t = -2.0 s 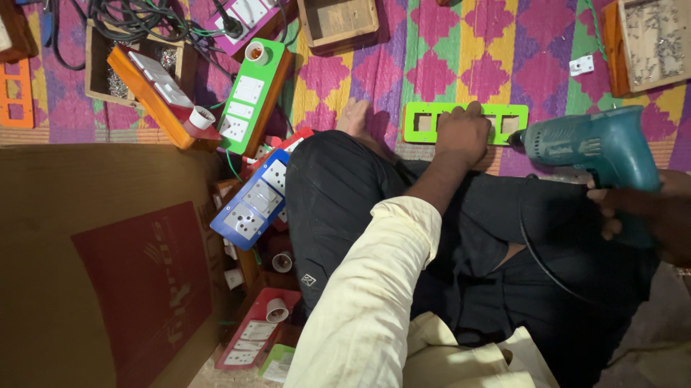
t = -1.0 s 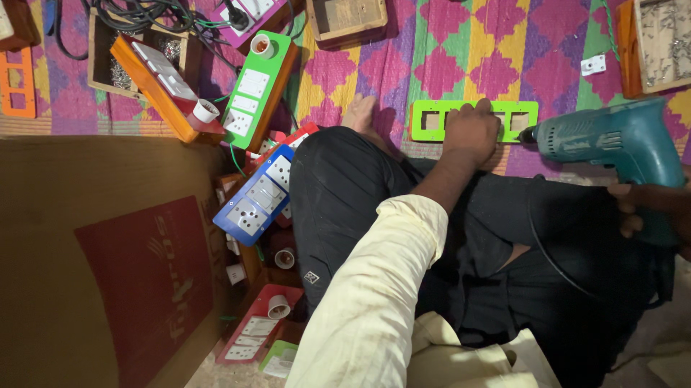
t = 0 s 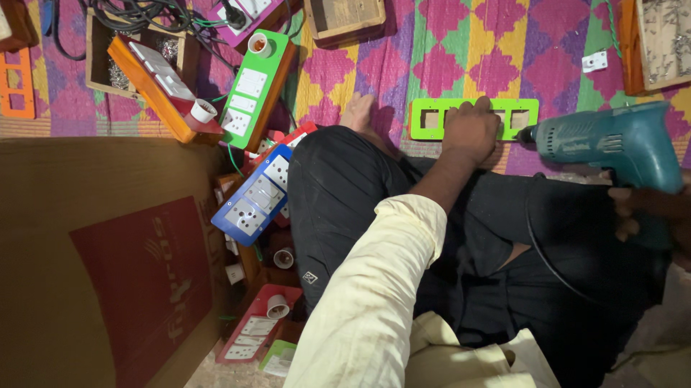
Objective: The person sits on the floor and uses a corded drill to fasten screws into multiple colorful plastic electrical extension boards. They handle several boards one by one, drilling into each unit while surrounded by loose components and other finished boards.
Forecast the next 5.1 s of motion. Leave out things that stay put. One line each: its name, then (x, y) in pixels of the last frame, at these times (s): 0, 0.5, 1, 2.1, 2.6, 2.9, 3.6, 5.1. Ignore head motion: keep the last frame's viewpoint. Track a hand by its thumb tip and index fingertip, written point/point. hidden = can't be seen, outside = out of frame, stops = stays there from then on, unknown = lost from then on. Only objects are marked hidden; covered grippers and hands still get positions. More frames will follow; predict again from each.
teal corded drill: (620, 140) (623, 141) (627, 141) (621, 140) (618, 139) (624, 139) (626, 139) (606, 177)
lime green board with empty cutouts: (474, 120) (474, 120) (473, 120) (474, 119) (476, 120) (476, 120) (476, 121) (440, 121)
left hand: (495, 133)/(491, 129) (495, 129)/(490, 129) (493, 139)/(491, 131) (493, 132)/(490, 129) (495, 139)/(492, 131) (497, 142)/(494, 131) (498, 138)/(496, 132) (477, 140)/(486, 130)
right hand: (615, 197)/(615, 188) (611, 195)/(615, 182) (614, 196)/(620, 191) (615, 204)/(620, 196) (614, 198)/(624, 204) (611, 200)/(620, 206) (610, 188)/(615, 192) (589, 208)/(579, 203)

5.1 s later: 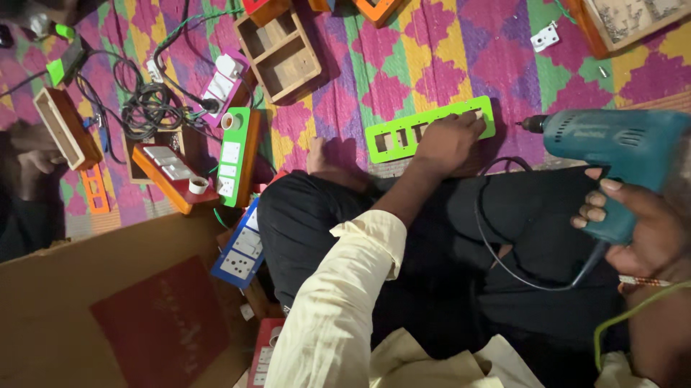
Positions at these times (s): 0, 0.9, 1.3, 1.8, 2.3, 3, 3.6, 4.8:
teal corded drill: (621, 148) (617, 106) (684, 64) outside (652, 123) (665, 117) (671, 114) outside
lime green board with empty cutouts: (430, 129) (445, 124) (462, 130) (468, 123) (470, 122) (472, 121) stops
left hand: (472, 138)/(480, 126) (470, 138)/(478, 122) (496, 133)/(501, 121) (506, 126)/(494, 129) (502, 127)/(512, 118) (503, 125)/(513, 118) (504, 126)/(514, 118) (508, 125)/(519, 116)
right hand: (609, 186)/(598, 181) (631, 157)/(640, 129) (674, 138)/(690, 120) (673, 147)/outside (655, 166)/(678, 163) (670, 161)/outside (673, 154)/outside outside

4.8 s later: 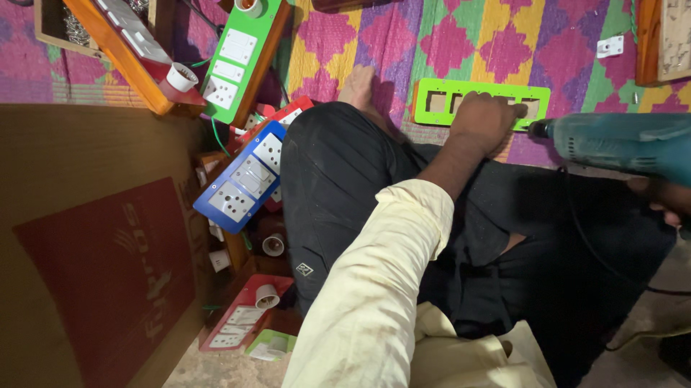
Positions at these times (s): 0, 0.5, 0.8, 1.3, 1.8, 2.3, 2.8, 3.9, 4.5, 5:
teal corded drill: (637, 145) (645, 153) (640, 163) (625, 175) (624, 176) (628, 177) (628, 178) (627, 124) (622, 120) (625, 110)
lime green board with empty cutouts: (482, 106) (479, 106) (472, 107) (461, 110) (460, 109) (460, 109) (457, 108) (459, 107) (466, 111) (467, 112)
left hand: (510, 119)/(520, 113) (509, 121)/(514, 114) (518, 124)/(520, 119) (504, 132)/(507, 125) (504, 132)/(507, 124) (507, 132)/(510, 123) (504, 132)/(500, 122) (483, 80)/(473, 81) (498, 110)/(495, 100) (497, 108)/(495, 100)
right hand: (622, 172)/(628, 171) (640, 195)/(630, 198) (651, 203)/(627, 204) (643, 203)/(613, 203) (638, 205)/(613, 207) (641, 207)/(616, 208) (632, 202)/(615, 204) (613, 153)/(608, 155) (605, 154)/(610, 159) (602, 145)/(615, 143)

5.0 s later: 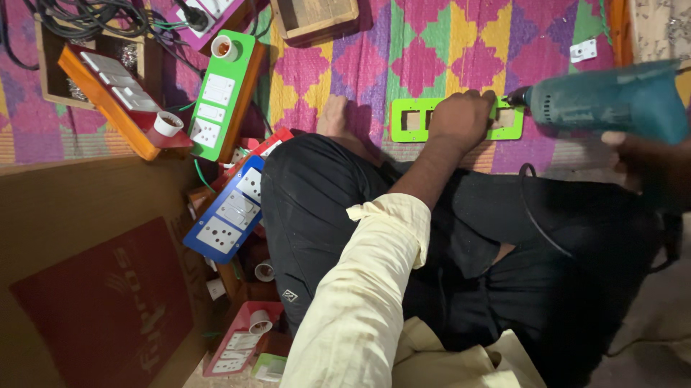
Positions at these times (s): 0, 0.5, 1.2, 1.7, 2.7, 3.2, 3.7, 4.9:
teal corded drill: (618, 105) (631, 101) (625, 101) (623, 98) (641, 69) (641, 110) (632, 158) (512, 143)
lime green board with empty cutouts: (457, 120) (461, 119) (461, 118) (461, 119) (468, 116) (460, 119) (444, 123) (462, 107)
left hand: (486, 113)/(483, 106) (492, 113)/(488, 104) (496, 116)/(489, 104) (496, 114)/(489, 104) (502, 108)/(496, 102) (497, 114)/(492, 104) (495, 103)/(493, 97) (413, 112)/(403, 109)
right hand: (598, 142)/(613, 138) (608, 141)/(620, 126) (603, 141)/(622, 121) (604, 137)/(616, 125) (632, 119)/(631, 126) (633, 135)/(624, 133) (635, 199)/(619, 185) (515, 183)/(529, 183)

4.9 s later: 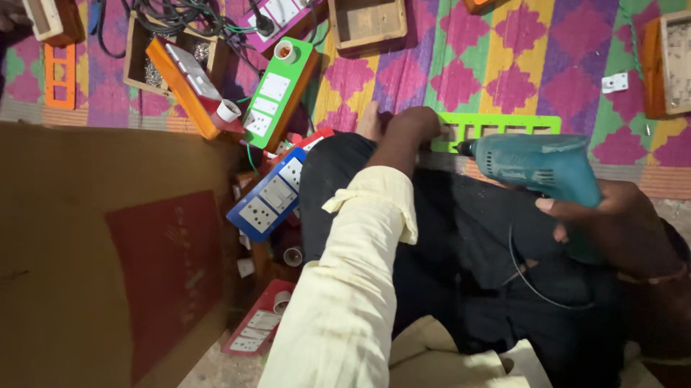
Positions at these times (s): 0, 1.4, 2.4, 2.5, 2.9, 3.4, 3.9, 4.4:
teal corded drill: (542, 166) (563, 165) (546, 160) (541, 154) (548, 151) (600, 142) (648, 176) (650, 201)
lime green board with empty cutouts: (492, 134) (507, 132) (510, 132) (505, 130) (516, 125) (517, 129) (507, 133) (494, 132)
left hand: (444, 134)/(434, 131) (456, 132)/(454, 127) (457, 132)/(454, 128) (458, 132)/(455, 130) (467, 124)/(466, 119) (468, 125)/(467, 120) (472, 145)/(471, 132) (462, 142)/(457, 143)
right hand: (543, 204)/(557, 207) (572, 211)/(579, 209) (552, 204)/(571, 205) (547, 198)/(574, 201) (550, 196)/(588, 195) (595, 184)/(615, 188) (643, 209)/(634, 195) (664, 247)/(638, 238)

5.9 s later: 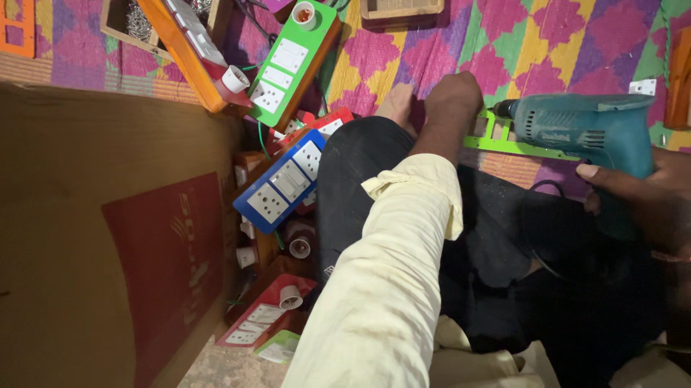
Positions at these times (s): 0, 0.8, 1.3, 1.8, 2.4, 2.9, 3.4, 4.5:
teal corded drill: (592, 130) (596, 131) (595, 129) (585, 102) (594, 74) (628, 84) (626, 144) (567, 169)
lime green board with empty cutouts: (518, 135) (521, 134) (520, 134) (522, 130) (529, 127) (528, 129) (504, 129) (515, 126)
left hand: (470, 93)/(467, 88) (467, 85)/(466, 84) (467, 83)/(466, 83) (466, 80)/(465, 81) (474, 72)/(473, 77) (471, 78)/(472, 76) (463, 118)/(463, 107) (593, 23)/(586, 46)
right hand: (582, 168)/(586, 169) (579, 172)/(590, 173) (580, 171)/(592, 173) (583, 142)/(603, 140) (598, 116)/(625, 113) (622, 125)/(620, 128) (623, 186)/(618, 181) (565, 197)/(549, 191)

